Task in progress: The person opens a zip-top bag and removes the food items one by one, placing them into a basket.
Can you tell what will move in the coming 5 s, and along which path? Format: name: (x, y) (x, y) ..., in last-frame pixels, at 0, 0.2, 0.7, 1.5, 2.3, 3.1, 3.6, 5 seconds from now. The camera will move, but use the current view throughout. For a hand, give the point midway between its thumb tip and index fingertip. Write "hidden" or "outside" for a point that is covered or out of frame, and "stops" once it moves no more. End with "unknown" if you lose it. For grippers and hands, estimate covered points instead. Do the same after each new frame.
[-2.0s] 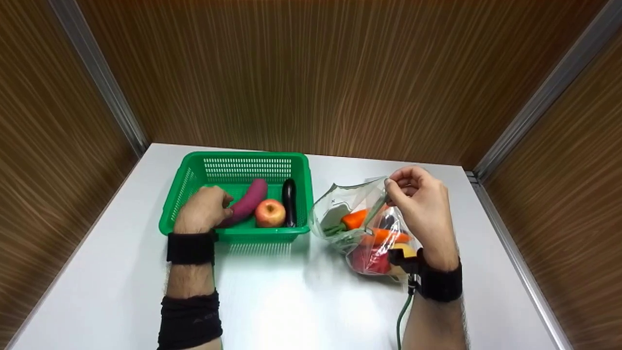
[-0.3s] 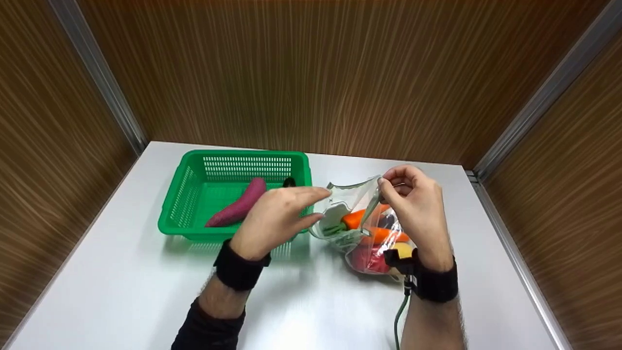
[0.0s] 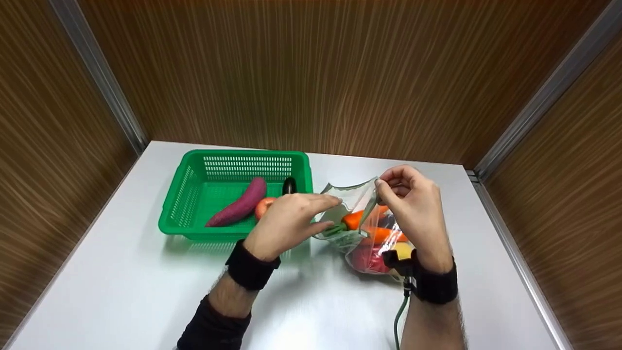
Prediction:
orange carrot with green top: (383, 235) (383, 235) (383, 235) (383, 235) (374, 236) (373, 235) (367, 222) (346, 205)
left hand: (342, 213) (346, 217) (357, 225) (356, 241) (352, 244) (361, 243) (360, 226) (332, 205)
right hand: (384, 180) (381, 182) (376, 186) (371, 186) (367, 189) (364, 190) (364, 189) (392, 176)

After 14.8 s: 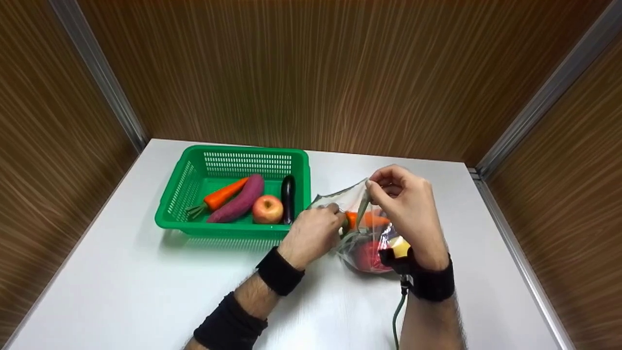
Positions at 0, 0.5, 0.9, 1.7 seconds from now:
orange carrot with green top: (363, 220) (361, 217) (357, 209) (336, 197)
left hand: (341, 223) (345, 217) (340, 207) (311, 192)
right hand: (374, 181) (377, 180) (381, 178) (386, 176)

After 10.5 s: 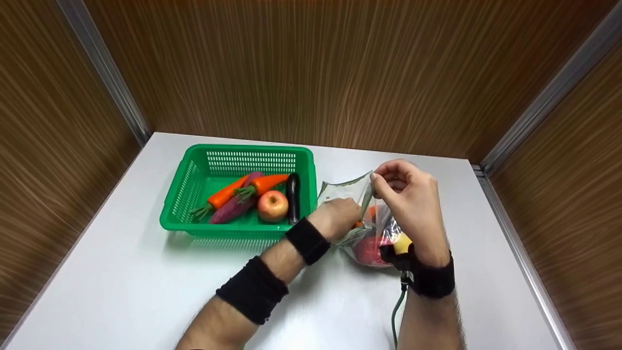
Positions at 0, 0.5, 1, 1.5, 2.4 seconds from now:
left hand: (357, 220) (357, 217) (382, 218) (367, 218) (330, 204)

